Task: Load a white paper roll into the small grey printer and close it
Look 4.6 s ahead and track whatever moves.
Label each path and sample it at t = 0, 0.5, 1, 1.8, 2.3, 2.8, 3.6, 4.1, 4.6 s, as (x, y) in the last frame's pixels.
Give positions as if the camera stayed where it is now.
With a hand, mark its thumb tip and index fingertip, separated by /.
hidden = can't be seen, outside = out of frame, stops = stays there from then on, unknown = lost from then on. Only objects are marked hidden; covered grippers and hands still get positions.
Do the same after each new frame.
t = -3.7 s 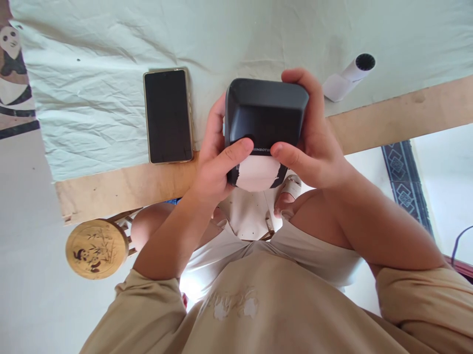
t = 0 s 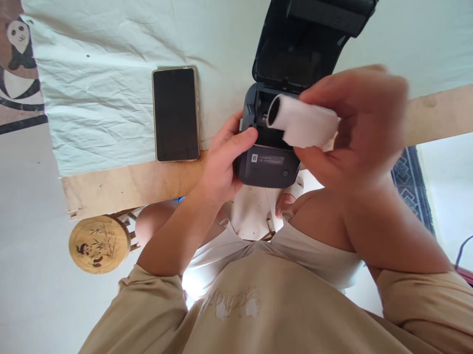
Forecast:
small grey printer: (272, 133) (273, 134) (273, 129) (279, 134) (276, 133) (275, 132) (284, 134) (285, 137) (272, 131)
thin white paper roll with wide black core: (302, 120) (294, 118) (271, 133) (277, 164) (271, 169) (271, 169) (287, 139) (290, 149) hidden
left hand: (257, 123)/(265, 111) (258, 129)/(266, 112) (265, 135)/(259, 115) (276, 148)/(260, 106) (264, 131)/(264, 122) (227, 107)/(266, 115) (264, 130)/(271, 116) (276, 142)/(279, 118) (249, 120)/(258, 113)
right hand: (294, 140)/(299, 105) (293, 136)/(301, 129) (269, 172)/(276, 166) (358, 105)/(320, 92) (282, 150)/(292, 83) (285, 146)/(302, 65) (400, 78)/(380, 87) (293, 156)/(294, 137) unknown

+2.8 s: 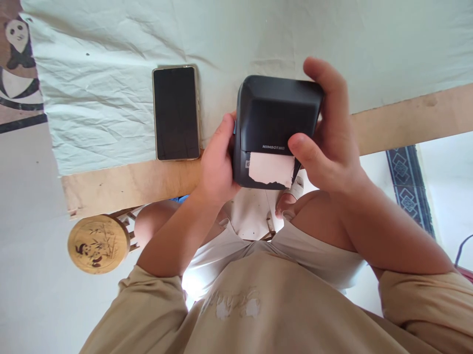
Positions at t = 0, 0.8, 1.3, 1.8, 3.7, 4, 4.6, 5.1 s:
small grey printer: (276, 130) (285, 132) (286, 136) (273, 129) (275, 130) (275, 130) (277, 126) (280, 125)
thin white paper roll with wide black core: (271, 167) (287, 137) (291, 148) hidden hidden (372, 74) stops
thick white paper roll with narrow core: (321, 91) (321, 91) (321, 91) (321, 91) (303, 113) (288, 128) (277, 135) (276, 148)
left hand: (227, 105)/(266, 113) (265, 128)/(272, 115) (276, 140)/(279, 116) (250, 117)/(258, 111) (266, 126)/(266, 109) (263, 125)/(268, 112) (273, 148)/(264, 116) (271, 149)/(264, 108)
right hand: (285, 144)/(303, 62) (402, 73)/(381, 83) (293, 155)/(295, 135) unknown

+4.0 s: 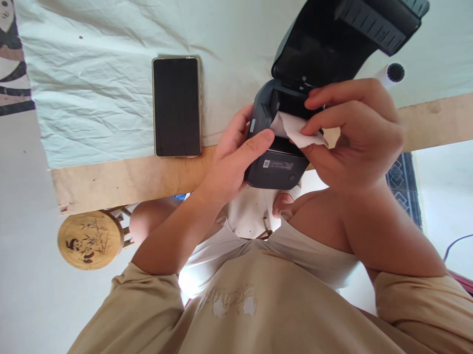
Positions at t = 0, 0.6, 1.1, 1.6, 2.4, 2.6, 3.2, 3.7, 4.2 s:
thick white paper roll with narrow core: (297, 129) (286, 136) (285, 150) (288, 171) (287, 170) (288, 169) (290, 167) (288, 167) (283, 166)
left hand: (272, 124)/(276, 111) (280, 149)/(271, 115) (278, 150)/(273, 107) (281, 133)/(270, 103) (284, 126)/(276, 114) (281, 133)/(276, 115) (280, 133)/(277, 113) (244, 107)/(275, 120) (241, 107)/(268, 123)
right hand: (308, 134)/(307, 136) (333, 152)/(321, 127) (337, 133)/(365, 62) (318, 151)/(318, 79) (296, 156)/(311, 86) (295, 157)/(309, 84) (297, 151)/(307, 87) (297, 154)/(306, 86) (294, 168)/(331, 65)

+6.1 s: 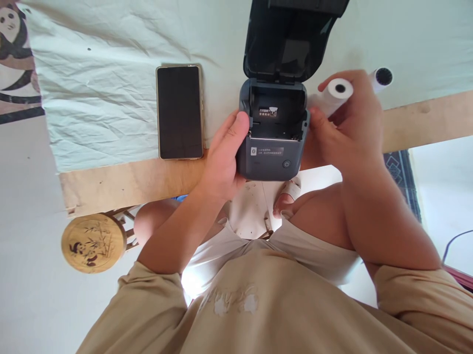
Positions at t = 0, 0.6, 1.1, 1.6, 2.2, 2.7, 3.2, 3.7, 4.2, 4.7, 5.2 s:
small grey printer: (273, 124) (273, 125) (277, 125) (280, 128) (279, 130) (280, 130) (284, 123) (283, 133) (284, 132) (285, 132) (274, 130)
thin white paper roll with wide black core: (379, 80) (379, 80) (390, 72) (321, 111) (294, 123) (293, 130) (289, 139) (285, 170) (284, 170) (288, 170) (271, 163)
thick white paper roll with narrow core: (330, 98) (320, 100) stops
left hand: (241, 109)/(262, 119) (236, 110)/(267, 113) (247, 111)/(272, 117) (262, 117)/(278, 109) (265, 121)/(274, 105) (273, 141)/(268, 116) (271, 145)/(266, 122) (267, 133)/(268, 120) (271, 131)/(269, 126) (239, 111)/(272, 113) (230, 110)/(261, 115)
right hand: (306, 115)/(317, 96) (363, 101)/(387, 49) (379, 84)/(410, 39) (300, 134)/(322, 85) (296, 134)/(292, 134) (295, 157)/(289, 139) (311, 135)/(331, 116) (293, 157)/(311, 79) (285, 156)/(303, 83) (287, 155)/(312, 72) (287, 165)/(309, 83)

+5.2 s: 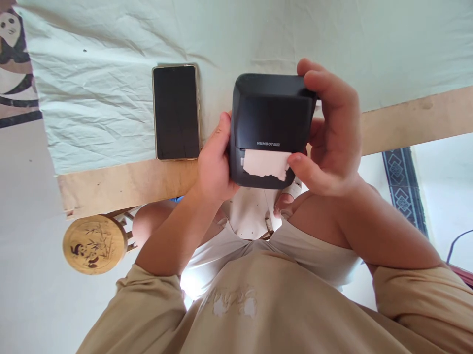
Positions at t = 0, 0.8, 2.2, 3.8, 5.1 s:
small grey printer: (271, 129) (286, 133) (270, 124) (278, 127) (282, 130)
thin white paper roll with wide black core: (266, 163) (296, 142) (382, 81) (374, 73) (374, 73)
thick white paper roll with narrow core: (318, 97) (318, 97) (318, 97) (300, 113) (284, 141)
left hand: (226, 110)/(257, 114) (260, 122)/(278, 129) (224, 109)/(260, 109) (261, 115)/(274, 118) (284, 157)/(256, 91)
right hand: (285, 165)/(305, 79) (376, 93)/(365, 97) (349, 104)/(371, 75) (299, 135)/(311, 116) (351, 96)/outside

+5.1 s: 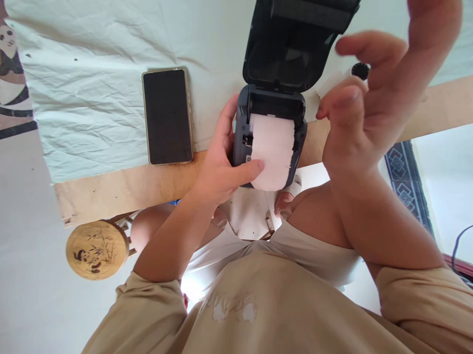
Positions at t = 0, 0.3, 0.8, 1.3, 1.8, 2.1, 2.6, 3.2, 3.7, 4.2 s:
small grey printer: (271, 131) (276, 132) (272, 131) (267, 131) (268, 132) (266, 132) (264, 133) (276, 136) (278, 139) (264, 126)
thick white paper roll with narrow core: (273, 143) (278, 146) (270, 162) (264, 171) (263, 172) (262, 171) (257, 175) (277, 144) (283, 152) (359, 82)
left hand: (273, 158)/(244, 93) (271, 173)/(246, 92) (268, 164)/(241, 91) (252, 132)/(247, 95) (255, 131)/(256, 117) (228, 109)/(259, 112) (221, 121)/(239, 133) (254, 131)/(265, 118) (268, 140)/(272, 119) (234, 118)/(255, 120)

